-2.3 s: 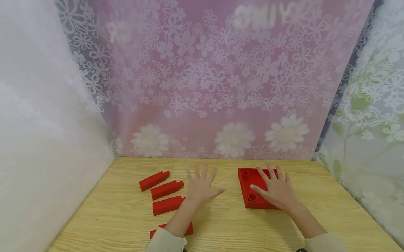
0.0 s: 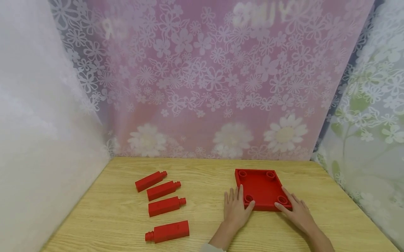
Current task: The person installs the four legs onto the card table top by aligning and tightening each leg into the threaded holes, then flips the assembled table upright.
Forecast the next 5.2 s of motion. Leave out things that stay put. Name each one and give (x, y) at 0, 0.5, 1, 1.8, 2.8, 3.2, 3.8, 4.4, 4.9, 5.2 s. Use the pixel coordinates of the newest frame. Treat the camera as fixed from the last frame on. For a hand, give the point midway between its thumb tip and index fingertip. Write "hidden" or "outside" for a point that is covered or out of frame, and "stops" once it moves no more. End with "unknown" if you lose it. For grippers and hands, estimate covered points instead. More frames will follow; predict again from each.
red square table top: (262, 190) (258, 191) (253, 193) (244, 196) (233, 199) (231, 200) stops
red threaded table leg: (168, 232) (168, 232) (168, 232) (168, 232) (168, 232) (168, 232) (168, 232) (168, 232) (177, 228) (175, 228)
right hand: (282, 195) (278, 197) (275, 199) (265, 202) (253, 205) (251, 206) stops

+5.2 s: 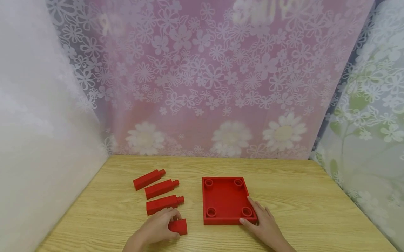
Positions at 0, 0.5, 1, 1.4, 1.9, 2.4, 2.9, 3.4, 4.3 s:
red threaded table leg: (174, 227) (175, 221) (182, 207) (189, 195) (196, 184) (202, 171) (207, 168) (210, 170) (210, 174)
left hand: (185, 229) (187, 221) (193, 203) (199, 191) (204, 178) (208, 164) (211, 159) (214, 162) (217, 162)

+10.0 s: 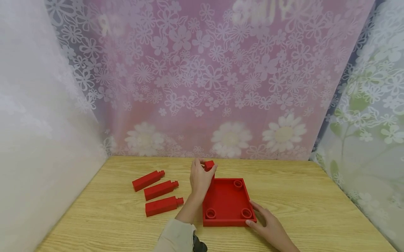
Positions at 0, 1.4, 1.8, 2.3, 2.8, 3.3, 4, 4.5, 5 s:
red threaded table leg: (163, 206) (163, 206) (163, 206) (163, 206) (163, 206) (165, 205) (166, 201) (173, 193) (182, 188)
left hand: (216, 163) (205, 169) (181, 187) (161, 202) (158, 207) (158, 204) (162, 194) (168, 187) (177, 181)

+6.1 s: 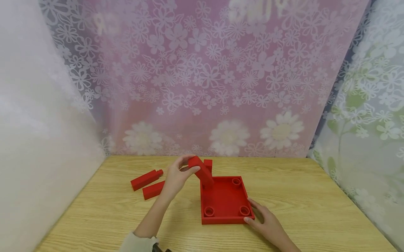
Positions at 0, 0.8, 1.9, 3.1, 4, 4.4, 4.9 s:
red threaded table leg: (202, 172) (220, 162) (238, 168) (238, 172) stops
left hand: (202, 161) (223, 150) (246, 156) (246, 161) (245, 159) (249, 159) (245, 159)

